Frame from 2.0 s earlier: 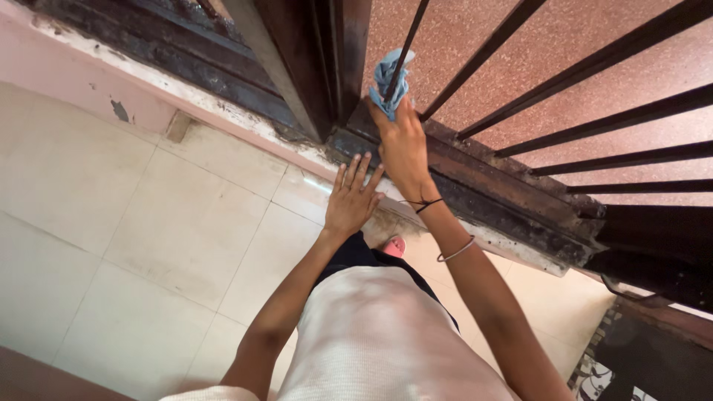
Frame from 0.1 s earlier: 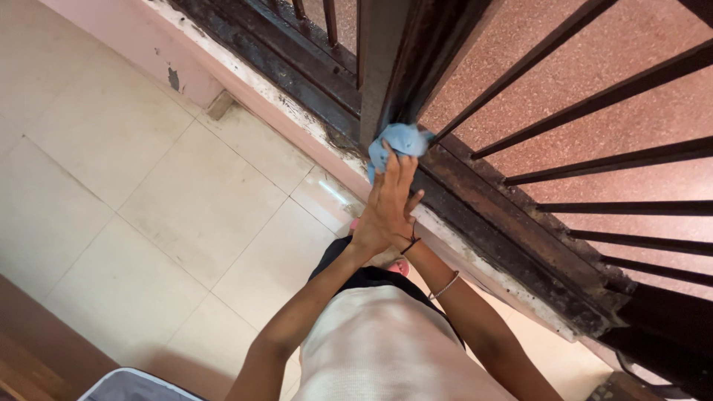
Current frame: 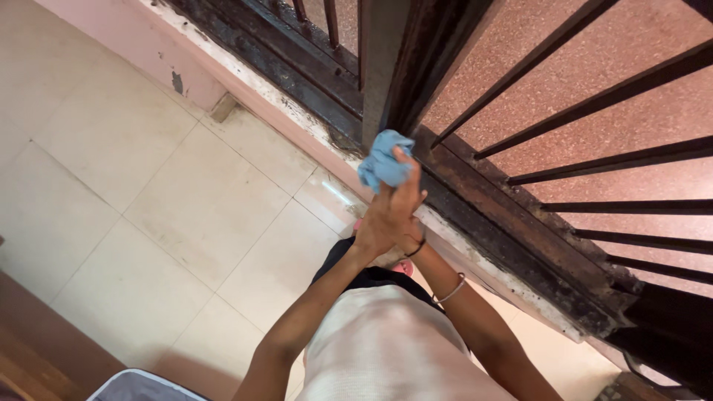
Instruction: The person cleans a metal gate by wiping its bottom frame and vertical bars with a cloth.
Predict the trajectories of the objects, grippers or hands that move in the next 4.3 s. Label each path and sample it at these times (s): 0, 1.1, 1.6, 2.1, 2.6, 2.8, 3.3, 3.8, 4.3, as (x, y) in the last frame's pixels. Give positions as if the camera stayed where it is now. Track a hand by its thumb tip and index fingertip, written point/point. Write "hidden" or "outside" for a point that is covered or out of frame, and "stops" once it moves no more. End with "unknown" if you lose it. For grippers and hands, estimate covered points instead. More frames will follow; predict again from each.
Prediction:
light blue cloth: (385, 159) hidden (406, 169) (486, 67) (465, 20) (500, 53) (439, 116) (462, 166) (467, 166)
left hand: (424, 217)/(433, 187) (416, 230)/(426, 202) (389, 229)/(394, 212) (386, 232)/(397, 203) (385, 221)/(391, 188) (383, 216)/(392, 181) (380, 202)/(391, 173) (380, 199)/(389, 171) (378, 194)/(386, 171)

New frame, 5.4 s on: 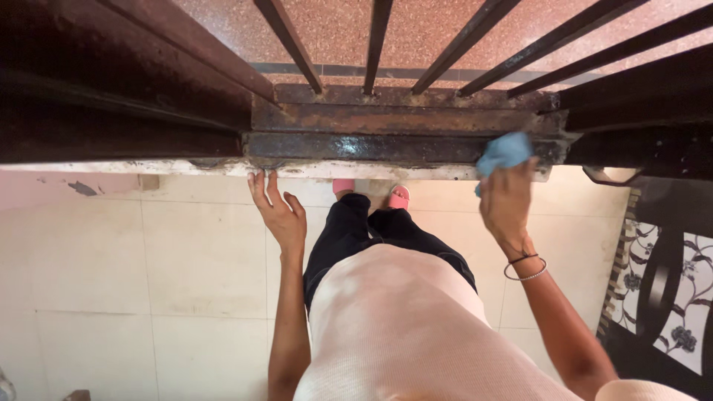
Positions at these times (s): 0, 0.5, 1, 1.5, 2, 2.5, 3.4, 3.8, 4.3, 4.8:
light blue cloth: (504, 154) (365, 155) (292, 163) (287, 137) (263, 111) (325, 122) (500, 110) (524, 128) (530, 132) (536, 159)
left hand: (282, 192)/(273, 171) (274, 195)/(273, 175) (268, 201)/(260, 183) (269, 200)/(265, 181) (292, 177)/(266, 153) (289, 168)/(276, 144) (307, 150)/(280, 127) (302, 151)/(276, 129) (305, 156)/(279, 132) (308, 155)/(284, 132)
right hand: (481, 178)/(493, 168) (379, 187)/(364, 164) (318, 188)/(300, 177) (308, 172)/(286, 150) (269, 145)/(261, 103) (320, 166)/(314, 121) (483, 118)/(507, 100) (512, 142)/(530, 129) (518, 137)/(550, 118) (515, 170)/(543, 156)

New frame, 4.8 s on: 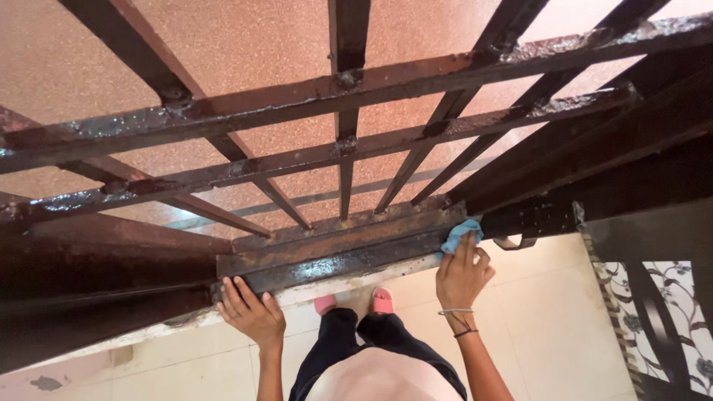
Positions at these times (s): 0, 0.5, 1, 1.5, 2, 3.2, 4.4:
light blue cloth: (461, 235) (430, 240) (303, 262) (344, 235) (339, 235) (278, 220) (244, 234)
right hand: (449, 249)/(466, 231) (417, 260)/(433, 240) (327, 278)/(318, 264) (359, 236)/(345, 223) (355, 234)/(342, 226) (275, 266)/(269, 230) (277, 274)/(250, 256)

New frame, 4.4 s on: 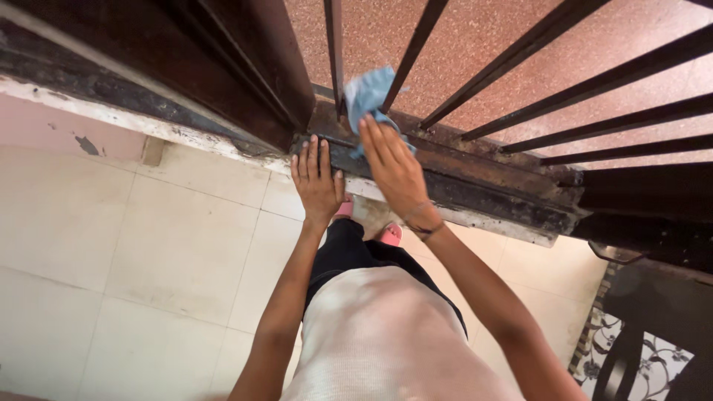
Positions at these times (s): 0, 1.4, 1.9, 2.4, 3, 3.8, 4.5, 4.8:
light blue cloth: (370, 98) (529, 172) (531, 171) (522, 178) (552, 151) (676, 149) (545, 153) (530, 155)
right hand: (375, 157)/(366, 122) (508, 186)/(518, 149) (512, 190)/(524, 153) (526, 198)/(533, 168) (541, 136)/(577, 135) outside (599, 124)/(558, 134) (564, 157)/(569, 144)

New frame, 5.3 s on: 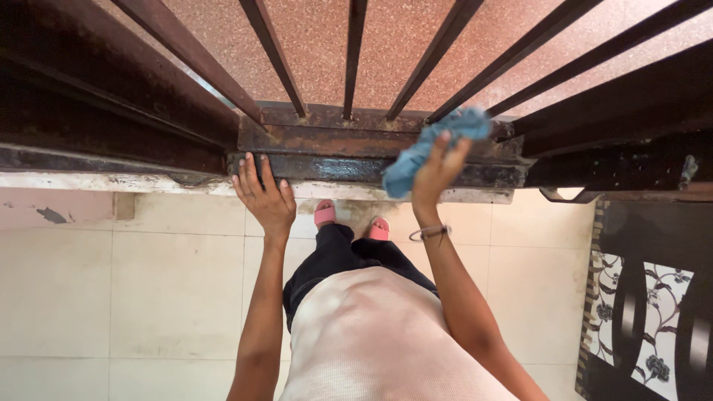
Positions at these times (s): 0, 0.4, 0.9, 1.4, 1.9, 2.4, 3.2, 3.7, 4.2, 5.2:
light blue cloth: (432, 147) (455, 106) (539, 84) (466, 97) (442, 105) (437, 133) (404, 125) (440, 64) (404, 124) (357, 124)
left hand: (280, 178)/(264, 156) (282, 180)/(265, 158) (282, 181)/(265, 159) (282, 182)/(266, 159) (282, 182)/(265, 160) (280, 182)/(265, 159) (284, 184)/(269, 161) (281, 183)/(265, 160) (282, 182)/(267, 160) (360, 177)/(345, 146)
right hand: (448, 134)/(465, 115) (481, 77)/(488, 44) outside/(554, 59) (549, 72)/(481, 78) (481, 80)/(443, 87) (431, 142)/(447, 127) (404, 95)/(440, 69) (455, 93)/(460, 34) (390, 88)/(395, 96) (385, 174)/(409, 108)

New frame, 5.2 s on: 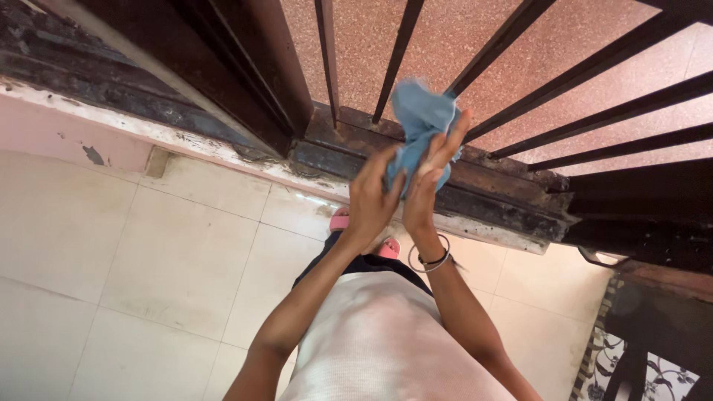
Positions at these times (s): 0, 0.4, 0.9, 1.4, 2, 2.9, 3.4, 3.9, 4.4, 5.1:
light blue cloth: (421, 128) (411, 121) (426, 103) (506, 46) (418, 103) (355, 143) (378, 110) (431, 37) (382, 118) hidden
left hand: (408, 179)/(401, 147) (438, 150)/(410, 117) (420, 125)/(408, 99) (491, 47)/(493, 10) (428, 126)/(412, 109) (346, 160)/(345, 143) (383, 117)/(371, 100) (425, 26)/outside (382, 121)/(370, 112) unknown
right hand: (443, 177)/(473, 123) (484, 163)/(445, 122) (442, 189)/(445, 186) stops

